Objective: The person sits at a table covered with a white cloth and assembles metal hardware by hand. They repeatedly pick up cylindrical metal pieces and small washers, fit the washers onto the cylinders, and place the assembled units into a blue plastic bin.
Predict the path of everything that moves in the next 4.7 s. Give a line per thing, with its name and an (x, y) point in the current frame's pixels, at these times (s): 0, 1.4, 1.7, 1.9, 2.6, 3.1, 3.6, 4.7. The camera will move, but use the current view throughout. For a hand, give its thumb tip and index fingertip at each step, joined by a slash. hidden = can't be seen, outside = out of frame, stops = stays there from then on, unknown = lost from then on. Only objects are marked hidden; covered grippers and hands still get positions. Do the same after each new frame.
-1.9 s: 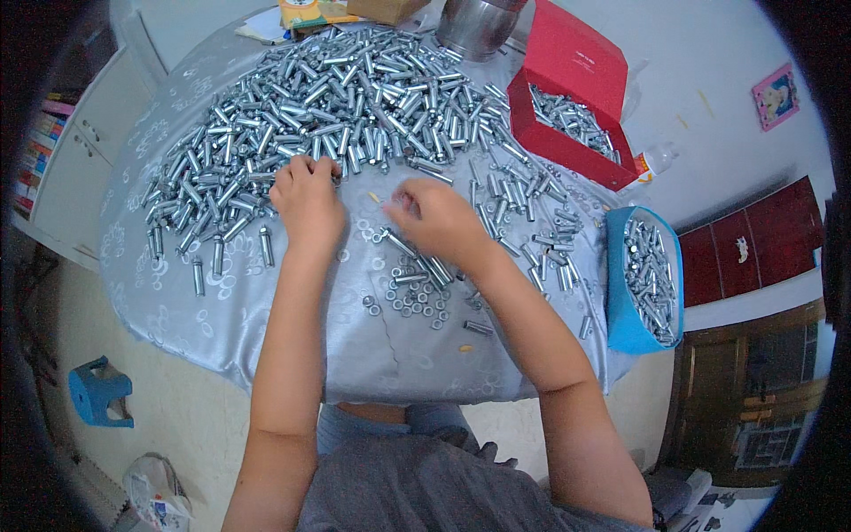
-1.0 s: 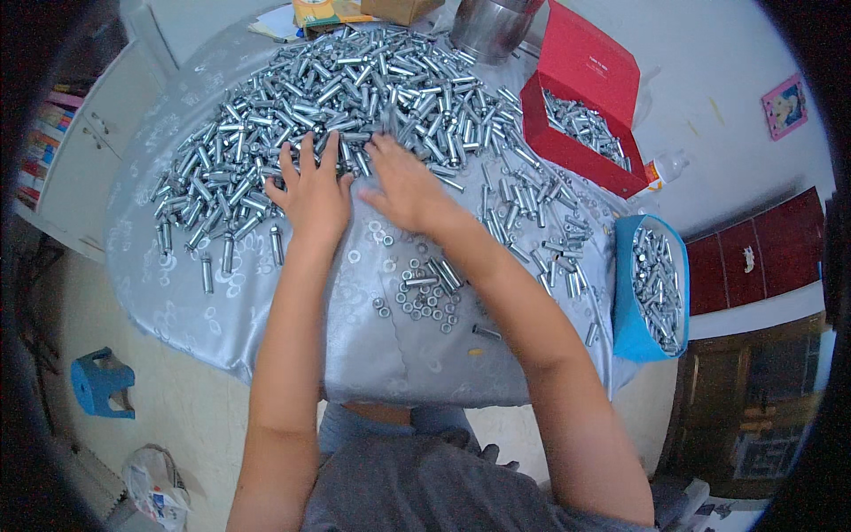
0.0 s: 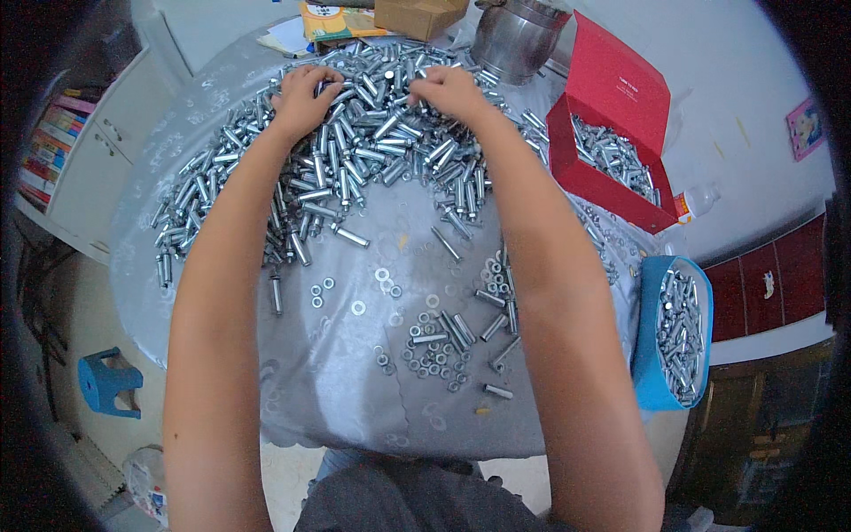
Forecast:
left hand: (336, 88)/(335, 78) (272, 163)/(279, 151) (270, 164)/(279, 153) (278, 163)/(289, 154) (291, 163)/(302, 156) (288, 163)/(299, 156) (291, 161)/(304, 155) (279, 161)/(290, 153)
right hand: (414, 92)/(410, 93) (486, 271)/(491, 255) (492, 235)/(494, 225) (454, 178)/(450, 168) (479, 133)/(485, 126) (400, 211)/(410, 173) (425, 244)/(423, 225) (357, 259)/(352, 221)

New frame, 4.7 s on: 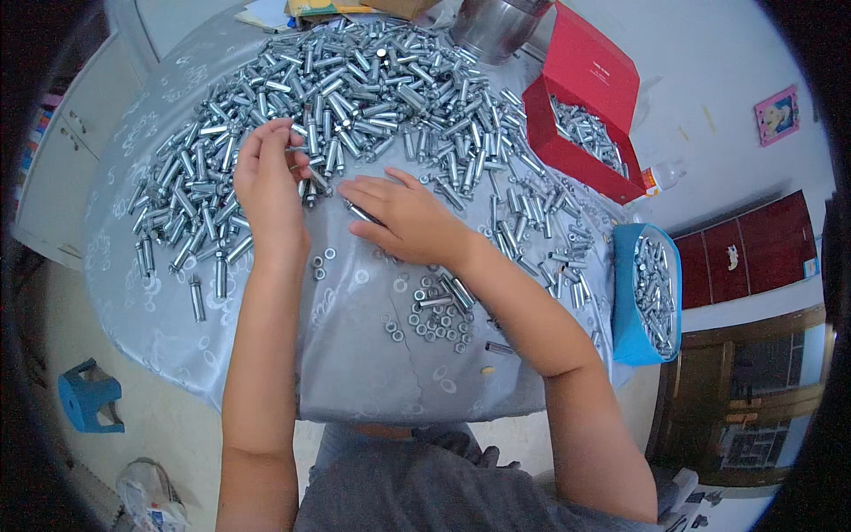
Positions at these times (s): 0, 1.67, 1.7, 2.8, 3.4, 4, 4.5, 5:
silver threaded bolt: hidden hidden hidden hidden hidden (448, 277) (525, 235) (505, 251)
left hand: (279, 129)/(289, 121) (354, 227)/(362, 213) (353, 226)/(360, 213) (446, 288)/(447, 276) (432, 273)/(422, 257) (436, 191)/(432, 206) (476, 247)/(477, 230) (490, 259)/(486, 234)
right hand: (356, 229)/(348, 191) (563, 247)/(555, 239) (564, 243)/(556, 235) (450, 300)/(454, 272) (458, 290)/(456, 271) (450, 283)/(454, 272) (543, 238)/(550, 206) (533, 250)/(540, 215)

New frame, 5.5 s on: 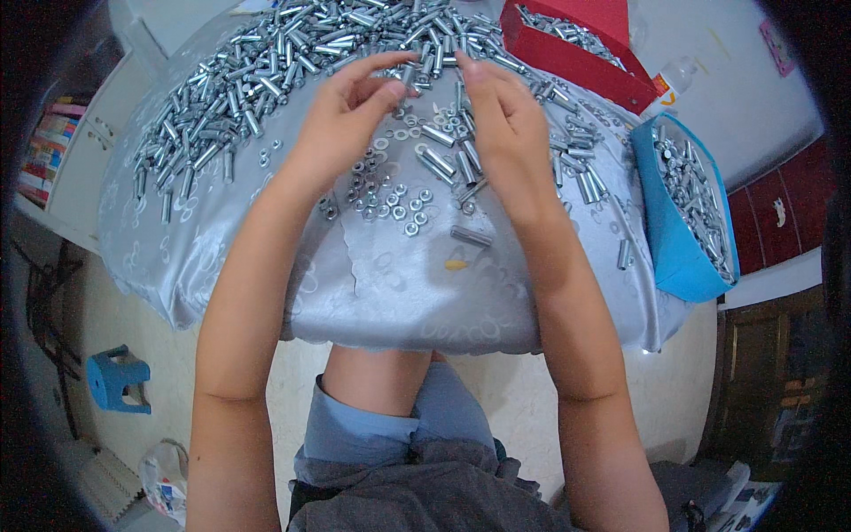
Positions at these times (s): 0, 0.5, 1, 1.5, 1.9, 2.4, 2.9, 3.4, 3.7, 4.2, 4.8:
silver threaded bolt: (406, 76) (386, 90) (387, 95) (393, 103) (400, 107) (402, 103) (405, 97) (374, 85) (355, 78) (344, 80) hidden
silver metal sleeve: (437, 161) (418, 161) (413, 163) (416, 112) (413, 114) (416, 102) (412, 99) (374, 85) (352, 78) (339, 82) hidden
left hand: (405, 87)/(409, 63) (377, 74)/(370, 67) (379, 79)/(371, 77) (385, 84)/(379, 83) (392, 89)/(389, 90) (391, 86)/(392, 91) (391, 82)/(400, 94) (417, 83)/(425, 108) (366, 57)/(367, 78) (353, 59)/(354, 77) (377, 66)/(377, 86)
right hand: (456, 84)/(443, 78) (401, 174)/(401, 161) (398, 173)/(401, 161) (414, 126)/(421, 109) (411, 131)/(419, 113) (419, 115)/(433, 104) (429, 111)/(436, 98) (427, 101)/(426, 91) (422, 112)/(418, 97) (410, 150)/(406, 139) (409, 156)/(408, 137)

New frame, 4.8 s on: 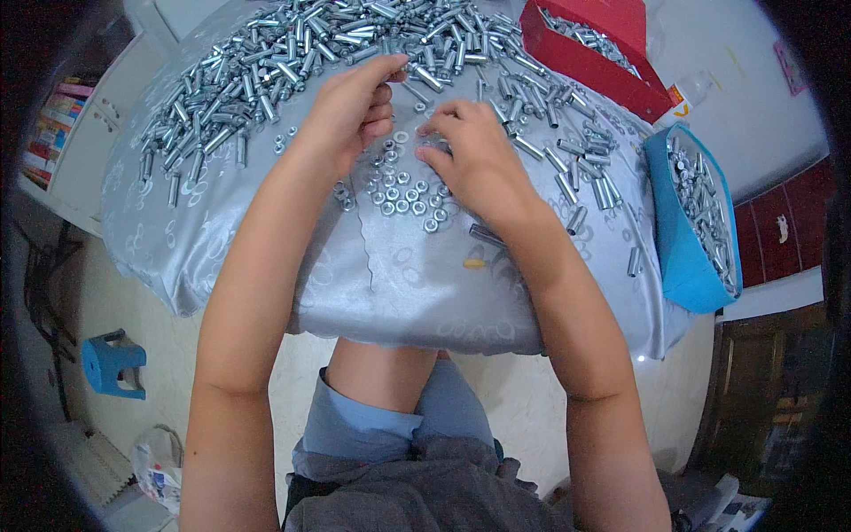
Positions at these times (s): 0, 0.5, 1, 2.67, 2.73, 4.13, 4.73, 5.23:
flat silver washer: (423, 133) (426, 128) (437, 101) (421, 87) (420, 87) (422, 94) (422, 99) (422, 116)
silver hex nut: hidden hidden (443, 190) (443, 190) (443, 190) (443, 190) (440, 177) (432, 114)
left hand: (403, 58)/(401, 78) (414, 69)/(410, 89) (428, 86)/(428, 112) (418, 75)/(427, 95) (419, 75)/(428, 95) (424, 79)/(429, 105) (426, 83)/(428, 110) (425, 95)/(413, 120)
right hand: (428, 151)/(428, 132) (432, 131)/(437, 118) (450, 92)/(441, 98) (467, 146)/(454, 137) (463, 147)/(452, 138) (460, 147)/(461, 136) (450, 186)/(448, 166) (446, 115)/(443, 104)

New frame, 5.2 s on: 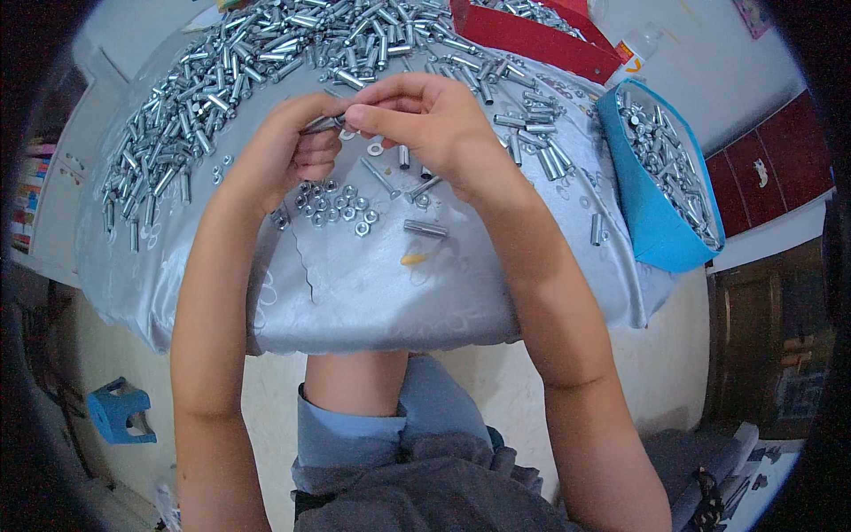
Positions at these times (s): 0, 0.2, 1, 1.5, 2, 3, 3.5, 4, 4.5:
silver threaded bolt: (324, 124) (322, 126) (322, 129) (329, 108) (332, 108) (333, 118) (338, 123) (338, 123) hidden
left hand: (337, 99)/(328, 128) (336, 99)/(332, 127) (327, 98)/(330, 122) (330, 71)/(336, 94) (328, 74)/(334, 93) (332, 80)/(340, 97) (339, 84)/(345, 99) (334, 80)/(345, 98) (379, 178)/(378, 182)
right hand: (354, 116)/(355, 105) (353, 119)/(354, 107) (351, 112)/(344, 111) (353, 106)/(356, 112) (348, 137)/(365, 107) (361, 141)/(375, 111) (349, 140)/(368, 127) (342, 134)/(356, 139) (426, 38)/(417, 91)

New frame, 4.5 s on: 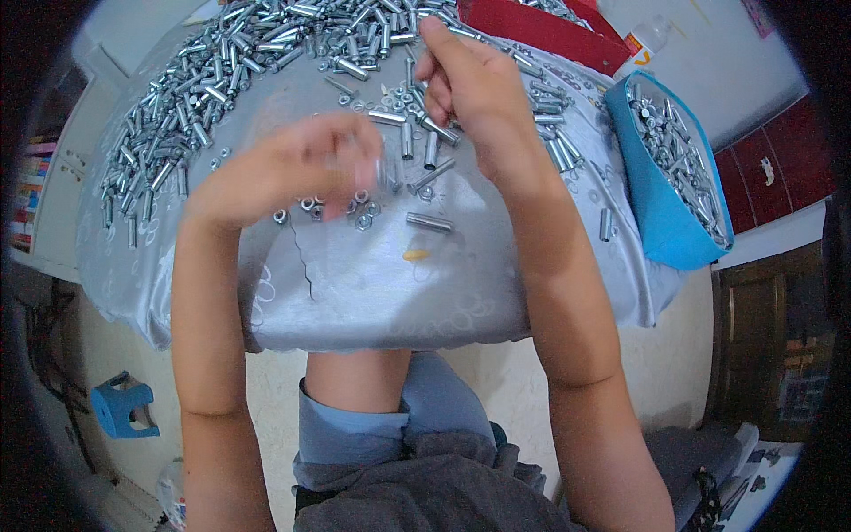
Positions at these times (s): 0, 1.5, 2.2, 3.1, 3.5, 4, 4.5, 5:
silver threaded bolt: (382, 170) (319, 62) (343, 72) (335, 69) (338, 70) (341, 71) (345, 80) (345, 85)
silver metal sleeve: (429, 222) (365, 80) (368, 85) (355, 73) (344, 73) (332, 74) (338, 82) (338, 88)
left hand: (380, 170)/(379, 173) (317, 56)/(323, 33) (334, 67)/(330, 27) (323, 63)/(329, 65) (348, 67)/(358, 105) (325, 50)/(356, 83) (340, 68)/(355, 96) (343, 74)/(354, 103)
right hand: (429, 23)/(420, 79) (384, 77)/(378, 77) (352, 116)/(367, 88) (382, 82)/(392, 78) (363, 87)/(367, 88) (390, 143)/(396, 131) (388, 140)/(394, 129) (384, 140)/(390, 124)

